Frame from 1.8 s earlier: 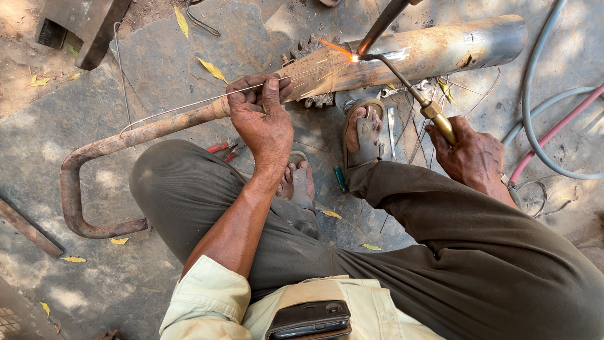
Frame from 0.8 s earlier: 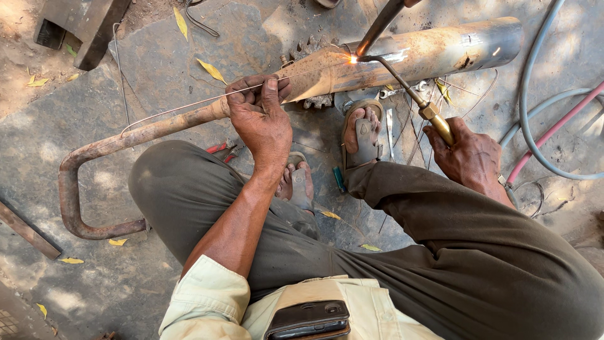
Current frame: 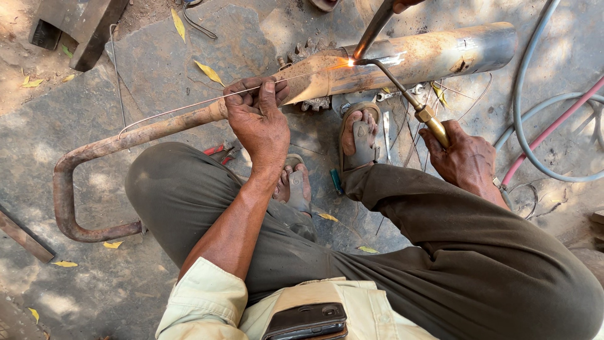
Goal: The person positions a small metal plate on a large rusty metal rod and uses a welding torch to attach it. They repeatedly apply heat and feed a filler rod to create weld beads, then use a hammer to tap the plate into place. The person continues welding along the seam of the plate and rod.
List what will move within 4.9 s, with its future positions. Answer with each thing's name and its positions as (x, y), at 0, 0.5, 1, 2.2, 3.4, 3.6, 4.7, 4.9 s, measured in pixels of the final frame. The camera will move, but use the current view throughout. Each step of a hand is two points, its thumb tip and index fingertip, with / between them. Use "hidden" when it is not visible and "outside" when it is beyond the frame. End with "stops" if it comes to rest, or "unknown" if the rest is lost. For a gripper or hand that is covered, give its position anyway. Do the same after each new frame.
brass gas welding torch: (425, 113) (425, 113) (424, 113) (472, 184) (461, 187) (452, 181) (426, 144) (425, 143)
thin copper-colored filler rod: (233, 93) (234, 93) (234, 93) (389, 32) (412, 23) (419, 24) (329, 55) (308, 63)
left hand: (269, 85)/(258, 82) (270, 84)/(259, 81) (268, 84)/(257, 81) (395, 23)/(371, 18) (420, 15)/(395, 22) (422, 18)/(401, 16) (344, 49)/(359, 40) (290, 73)/(294, 55)
right hand: (421, 135)/(442, 140) (421, 135)/(442, 140) (421, 135)/(440, 139) (462, 192)/(470, 188) (450, 194)/(459, 193) (438, 199)/(446, 191) (422, 167)/(431, 168) (422, 164)/(431, 165)

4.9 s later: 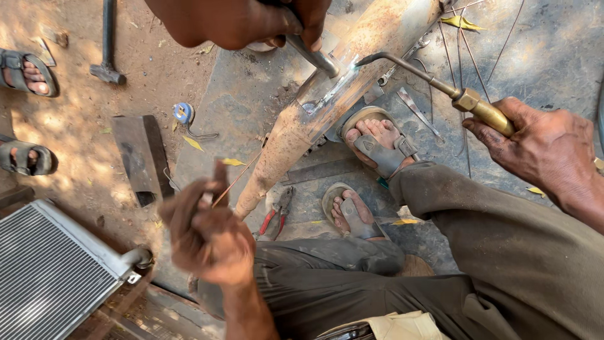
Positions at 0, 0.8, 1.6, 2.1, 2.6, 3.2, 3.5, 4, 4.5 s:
thin copper-colored filler rod: (231, 186) (280, 165) (273, 184) stops
left hand: (217, 215)/(214, 193) (280, 175)/(272, 172) (289, 171)/(285, 172) (292, 171)/(287, 170) stops
right hand: (475, 131)/(492, 121) (475, 127)/(498, 118) (476, 127)/(498, 113) stops

